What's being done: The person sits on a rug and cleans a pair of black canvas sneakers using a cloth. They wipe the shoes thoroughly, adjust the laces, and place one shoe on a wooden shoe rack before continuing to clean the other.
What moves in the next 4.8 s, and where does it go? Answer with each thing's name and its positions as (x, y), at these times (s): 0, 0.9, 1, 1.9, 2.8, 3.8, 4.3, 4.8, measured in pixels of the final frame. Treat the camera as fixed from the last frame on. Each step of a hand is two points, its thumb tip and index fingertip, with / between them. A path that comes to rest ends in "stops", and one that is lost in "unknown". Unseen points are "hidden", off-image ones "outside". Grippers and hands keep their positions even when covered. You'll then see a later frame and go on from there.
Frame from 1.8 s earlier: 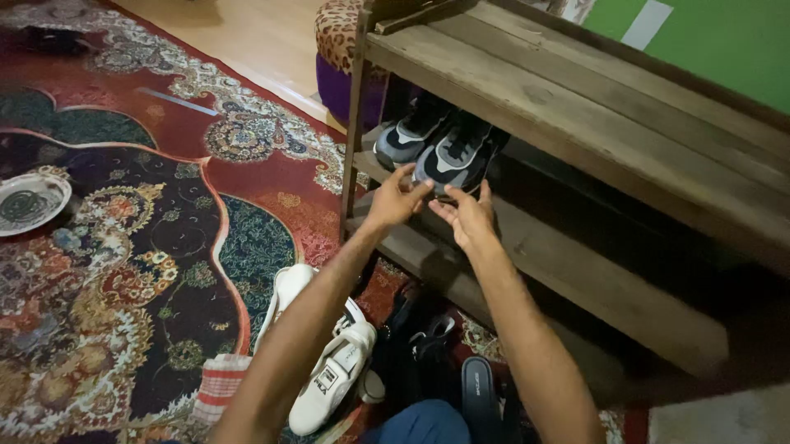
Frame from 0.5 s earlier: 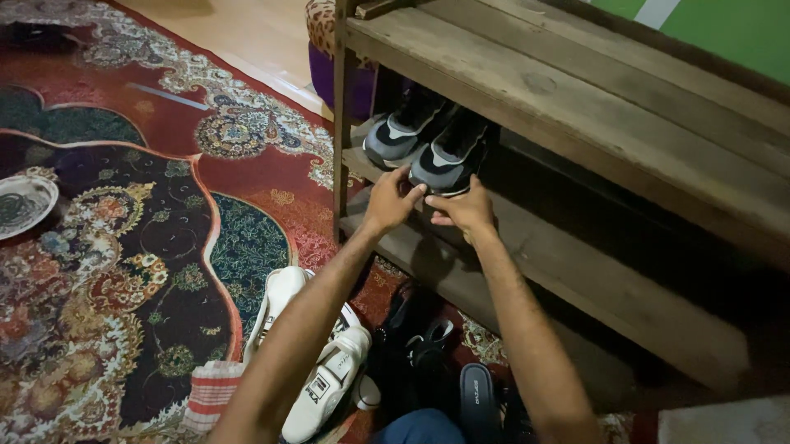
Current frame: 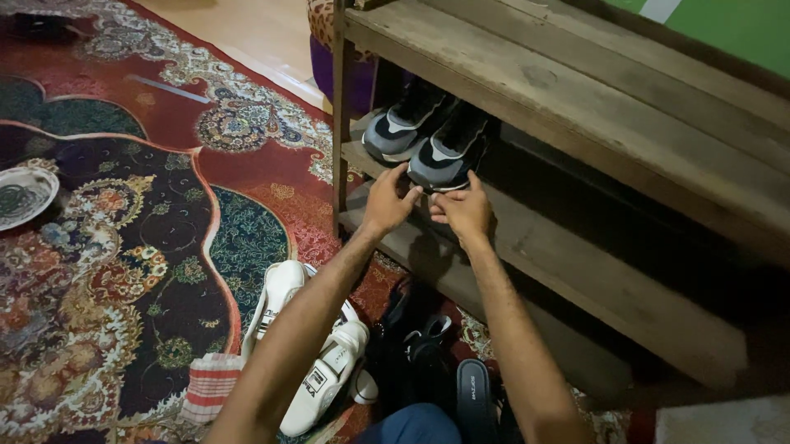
grey and black athletic shoe: (449, 150) (447, 148) (448, 149) (448, 149) (449, 167) stops
left hand: (422, 188)/(408, 163) (431, 191)/(407, 169) (431, 190)/(406, 170) (434, 187)/(411, 171) (413, 236)/(404, 197) (234, 349)/(242, 330) (201, 402)/(204, 384) (261, 381)/(255, 358)
right hand: (435, 196)/(474, 174) (439, 187)/(467, 175) (441, 191)/(466, 176) (444, 189)/(465, 170) (418, 223)/(442, 195) (270, 299)/(280, 264) (273, 371)/(259, 343) (292, 368)/(286, 350)

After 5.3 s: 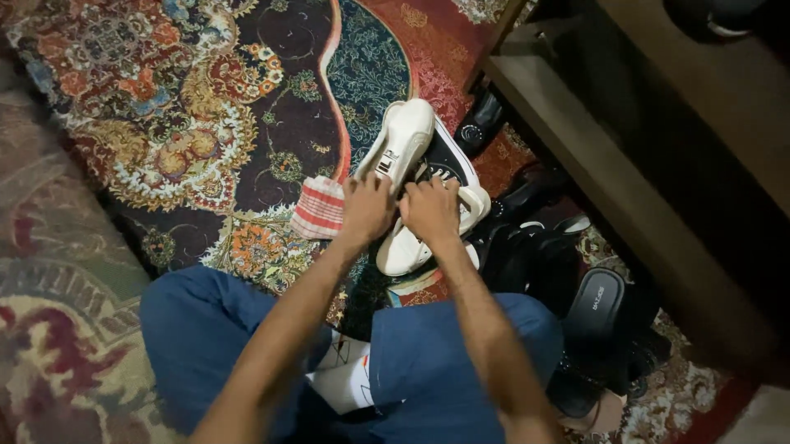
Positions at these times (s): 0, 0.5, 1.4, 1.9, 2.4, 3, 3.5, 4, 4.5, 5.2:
white Fila sneaker: (395, 150) (346, 131) (297, 147) stops
white Fila sneaker: (422, 237) (422, 239) (370, 201) (377, 237) stops
red and white checked cloth: (318, 207) (318, 207) (318, 207) (338, 206) (340, 206) (336, 215) (360, 225) (317, 220) (315, 242) (315, 242)
black canvas high-top sneaker with white laces: (447, 158) (447, 158) (447, 158) (453, 162) (450, 163) (441, 161) (442, 135) (373, 146) (340, 172) (343, 181)
left hand: (397, 206)/(388, 188) (344, 178)/(339, 173) (313, 192)/(302, 179) (332, 207)/(339, 190) (340, 201)/(337, 196) (399, 180)/(404, 170) (377, 162)/(381, 154) (327, 161)/(308, 150) (292, 175)/(282, 167) (300, 178)/(293, 176)
right hand: (405, 195)/(409, 195) (416, 231)/(412, 223) (382, 189)/(386, 182) (454, 197)/(478, 192) (452, 196)/(472, 190) (441, 191)/(462, 179) (463, 176)/(482, 160) (410, 184)/(424, 176) (380, 202)/(392, 196) (377, 205)/(387, 189)

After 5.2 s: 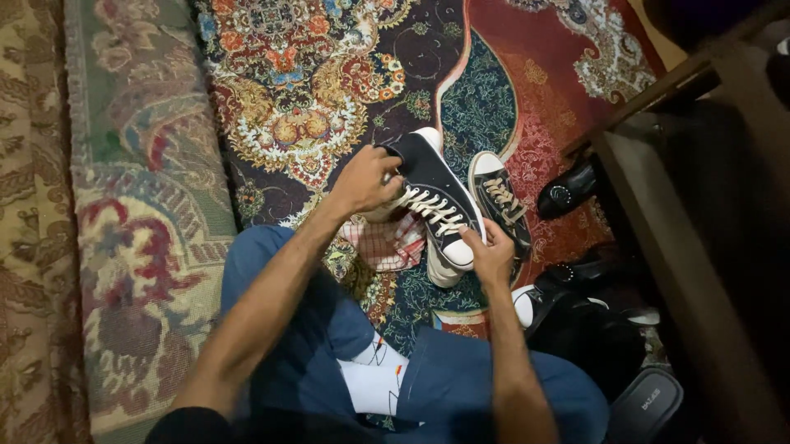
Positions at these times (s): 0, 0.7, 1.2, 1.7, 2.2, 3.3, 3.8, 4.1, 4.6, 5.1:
black canvas high-top sneaker with white laces: (433, 197) (442, 204) (434, 203) (434, 208) (425, 206) (429, 211) stops
left hand: (400, 182)/(392, 178) (402, 190)/(421, 164) (430, 189)/(430, 182) (418, 168)/(417, 163) (405, 166)/(403, 164) (416, 195)/(410, 188) (419, 192)/(417, 191) (413, 194)/(413, 192) (414, 202)/(413, 196) (414, 193)/(417, 192)
right hand: (459, 229)/(471, 218) (473, 221)/(488, 207) (452, 206)/(443, 182) (428, 174)/(427, 164) (431, 170)/(433, 172) (425, 182)/(428, 182) (430, 178)/(434, 172) (423, 186)/(411, 179) (421, 178)/(419, 176) (423, 184)/(421, 178)

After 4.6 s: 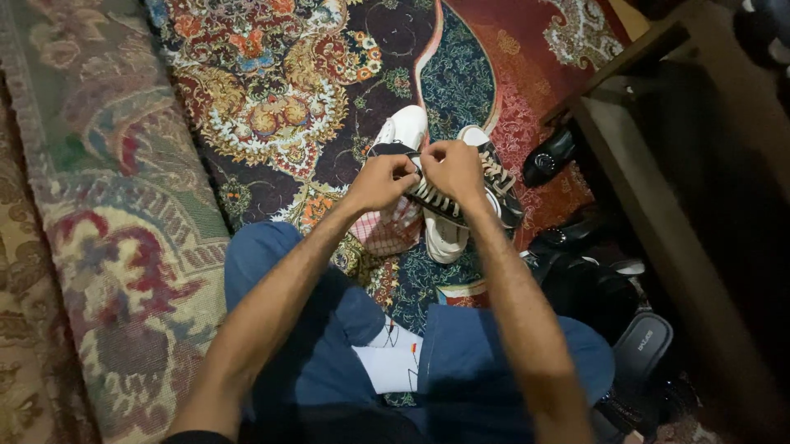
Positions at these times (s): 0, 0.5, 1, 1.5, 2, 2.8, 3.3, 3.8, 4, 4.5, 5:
left hand: (418, 181)/(416, 176) (417, 172)/(419, 171) (419, 183)/(417, 180) (412, 189)/(409, 181) (421, 186)/(416, 181) (417, 191)/(413, 194) (400, 189)/(419, 181) (400, 190)/(413, 191) (394, 190)/(411, 193) (403, 179)/(407, 179) (416, 175)/(414, 178)
right hand: (423, 157)/(419, 155) (427, 162)/(423, 157) (429, 153)/(432, 155) (416, 176)/(411, 177) (402, 159)/(398, 147) (405, 167)/(421, 146) (416, 162)/(408, 153) (418, 181)/(414, 176) (418, 181)/(417, 178) (420, 179)/(421, 175) (423, 168)/(416, 163)

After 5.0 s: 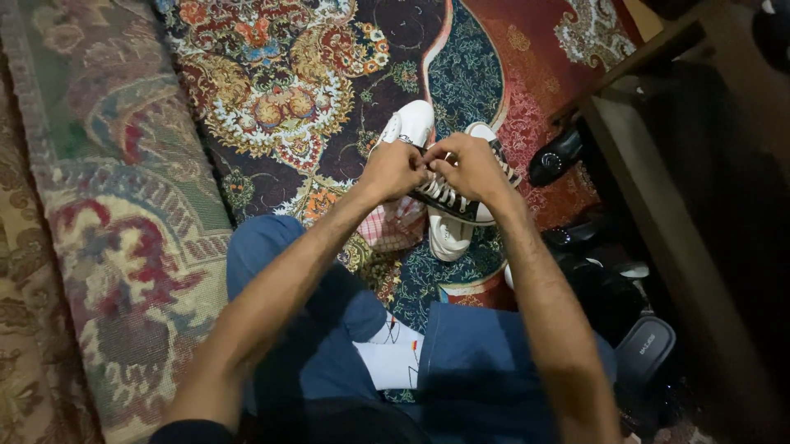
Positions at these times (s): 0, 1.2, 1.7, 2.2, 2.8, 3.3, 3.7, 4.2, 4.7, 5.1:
black canvas high-top sneaker with white laces: (442, 191) (434, 171) (425, 167) (430, 176) (427, 174) (420, 206) (422, 199) stops
left hand: (424, 172)/(421, 175) (411, 148)/(411, 147) (399, 142)/(399, 141) (414, 152)/(412, 150) (409, 154)/(411, 150) (416, 148)/(417, 148) (430, 164)/(425, 150) (426, 168)/(427, 160) (406, 166)/(408, 159) (407, 160)/(411, 155)
right hand: (432, 165)/(424, 160) (422, 200)/(435, 136) (435, 209)/(442, 151) (428, 209)/(442, 159) (413, 191)/(418, 146) (396, 205)/(419, 138) (408, 200)/(434, 136) (433, 163)/(429, 127) (421, 163)/(420, 146) (425, 162)/(420, 150)

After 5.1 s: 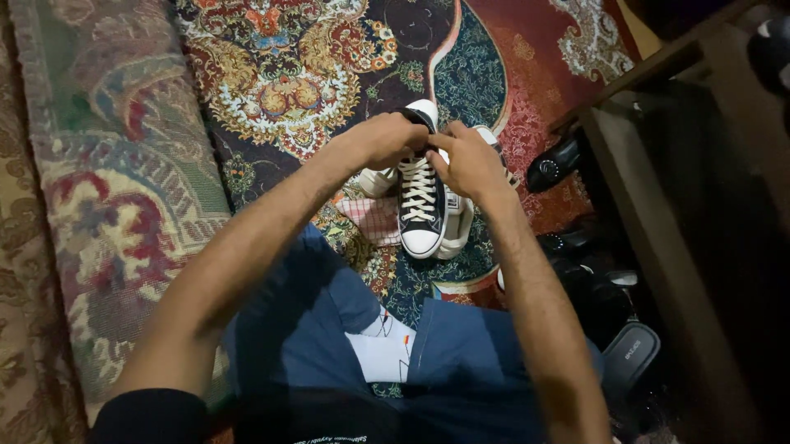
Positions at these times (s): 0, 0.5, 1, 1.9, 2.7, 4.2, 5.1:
left hand: (413, 152)/(417, 148) (402, 166)/(418, 141) (406, 160)/(426, 139) (419, 169)/(433, 122) (420, 158)/(421, 151) (409, 160)/(413, 150) (405, 159)/(416, 156)
right hand: (431, 155)/(426, 143) (436, 150)/(437, 146) (438, 156)/(437, 147) (421, 137)/(430, 135) (443, 159)/(429, 142) (434, 148)/(432, 149) (435, 161)/(427, 154)

